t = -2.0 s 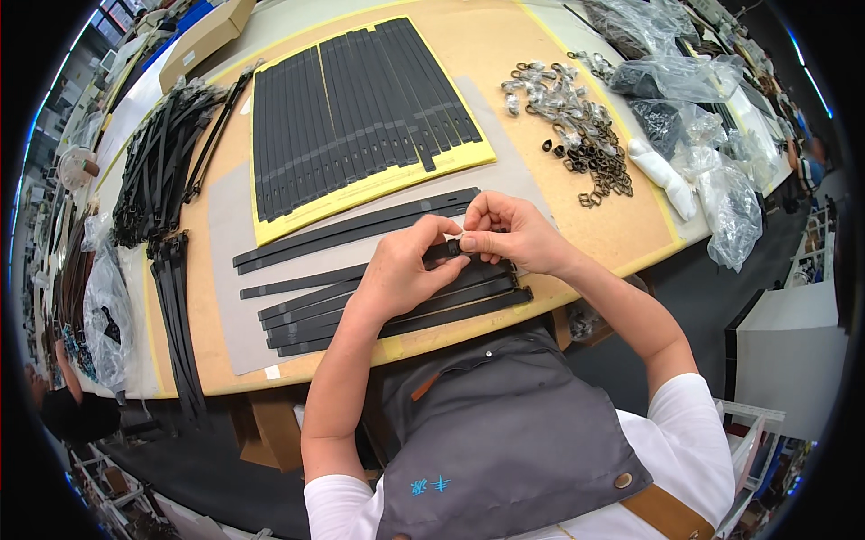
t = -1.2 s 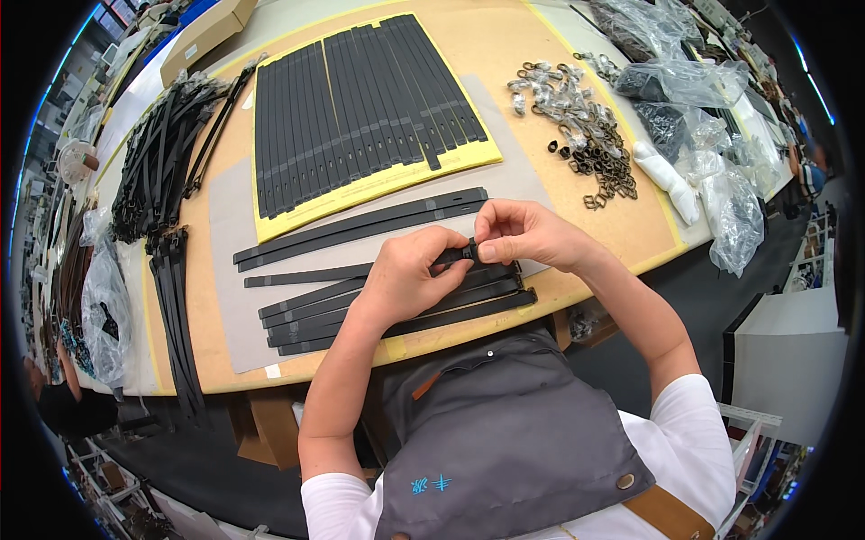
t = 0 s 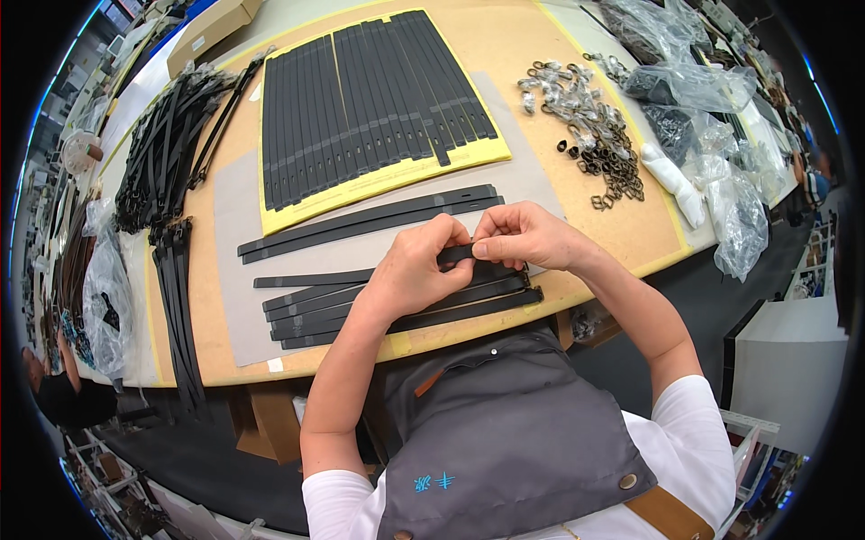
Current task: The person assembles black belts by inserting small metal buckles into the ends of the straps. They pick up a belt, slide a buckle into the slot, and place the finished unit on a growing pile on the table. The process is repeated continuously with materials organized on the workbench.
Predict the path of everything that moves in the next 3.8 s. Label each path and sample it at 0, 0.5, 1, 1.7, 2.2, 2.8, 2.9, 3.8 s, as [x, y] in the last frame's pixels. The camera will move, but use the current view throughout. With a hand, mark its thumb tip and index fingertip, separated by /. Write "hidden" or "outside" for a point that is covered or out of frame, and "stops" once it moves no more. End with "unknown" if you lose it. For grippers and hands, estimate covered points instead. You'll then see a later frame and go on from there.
black belt strap: [368, 275] [367, 276] [366, 276] [354, 268] [347, 276] [359, 266] [394, 264] [400, 261]
small metal buckle: [480, 251] [479, 251] [473, 249] hidden hidden hidden hidden [505, 224]
left hand: [465, 263]/[458, 245] [465, 262]/[460, 246] [467, 263]/[464, 237] [439, 255]/[455, 230] [432, 249]/[445, 239] [438, 239]/[440, 235] [429, 239]/[428, 234] [444, 206]/[440, 191]
right hand: [474, 248]/[483, 251] [473, 250]/[482, 253] [473, 253]/[477, 254] [456, 255]/[458, 260] [442, 251]/[445, 261] [469, 258]/[488, 261] [490, 231]/[503, 232] [494, 205]/[498, 203]

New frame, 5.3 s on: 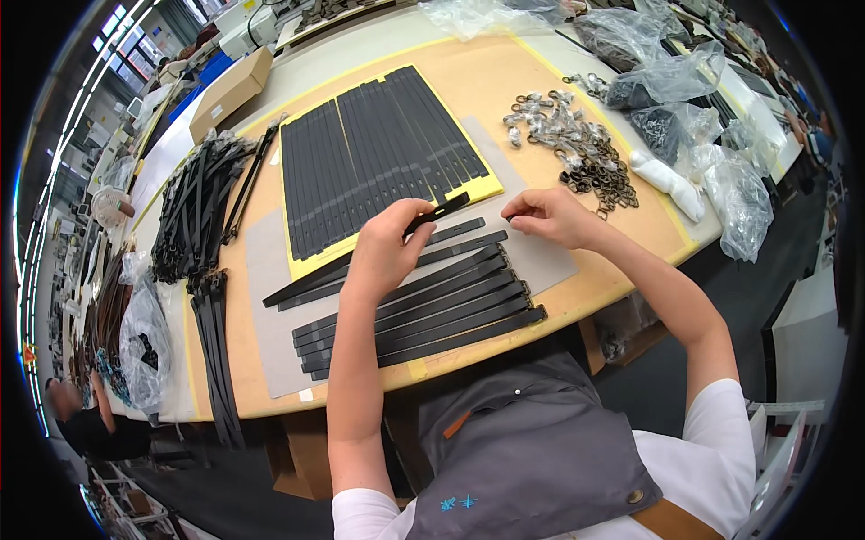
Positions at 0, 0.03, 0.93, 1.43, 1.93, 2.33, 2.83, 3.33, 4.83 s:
black belt strap: [362, 252] [361, 252] [365, 282] [372, 284] [390, 276] [384, 281] [384, 282] [379, 284] [382, 297]
small metal buckle: hidden hidden hidden [601, 213] [602, 216] [599, 223] [535, 227] [494, 233] [467, 260]
left hand: [431, 226]/[427, 214] [426, 226]/[422, 213] [449, 241]/[441, 218] [439, 245]/[428, 229] [452, 254]/[442, 241] [455, 255]/[445, 241] [461, 260]/[452, 243] [463, 262]/[454, 245] [477, 276]/[469, 262]
right hand: [517, 223]/[508, 215] [513, 221]/[504, 215] [469, 215]/[466, 216] [469, 226]/[476, 220] [610, 222]/[603, 210] [601, 228]/[598, 217] [535, 207]/[531, 220] [504, 228]/[500, 234] [468, 259]/[475, 250]

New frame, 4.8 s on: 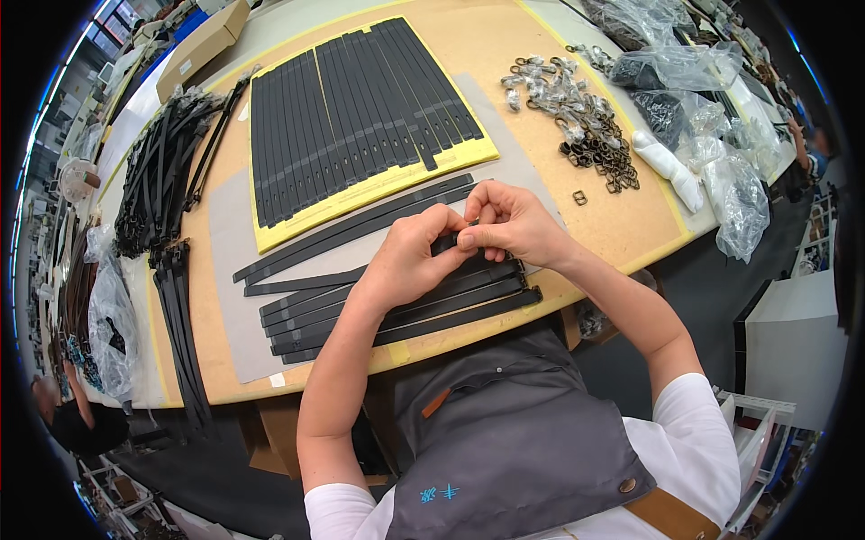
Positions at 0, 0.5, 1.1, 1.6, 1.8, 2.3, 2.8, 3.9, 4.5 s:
black belt strap: [362, 274] [363, 266] [373, 259] [363, 264] [361, 267] [362, 269] [365, 270] [367, 269] [376, 263]
small metal buckle: [462, 235] [469, 228] [477, 218] [480, 226] hidden hidden hidden hidden hidden
left hand: [468, 251]/[460, 235] [468, 248]/[457, 227] [460, 237]/[451, 215] [461, 244]/[459, 221] [466, 255]/[465, 227] [468, 257]/[457, 235] [466, 260]/[458, 239] [467, 261]/[463, 241] [445, 255]/[449, 225]
right hand: [462, 233]/[468, 222] [477, 228]/[477, 216] [511, 197]/[494, 196] [483, 227]/[466, 212] [464, 241]/[459, 236] [478, 234]/[479, 243] [481, 239]/[479, 246] [475, 248]/[481, 251] [467, 239]/[478, 253]

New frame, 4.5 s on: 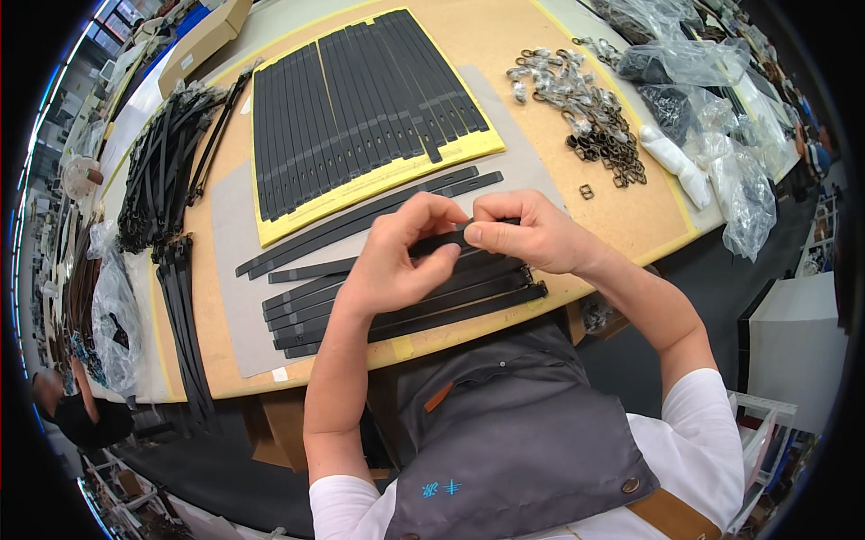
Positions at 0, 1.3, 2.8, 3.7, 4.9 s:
black belt strap: [378, 258] [342, 282] stops
black belt strap: [368, 221] [366, 237] [356, 256] [359, 264] [361, 264]
small metal buckle: [585, 192] [585, 192] [585, 192] [582, 184] [507, 226]
left hand: [449, 249]/[454, 219] [434, 216]/[437, 201] [459, 232]/[455, 209] [443, 233]/[436, 221] [460, 246]/[451, 227]
right hand: [471, 233]/[482, 248] [518, 177]/[514, 175] [477, 198]/[472, 208] [583, 181]/[587, 179] [515, 220]/[515, 220]

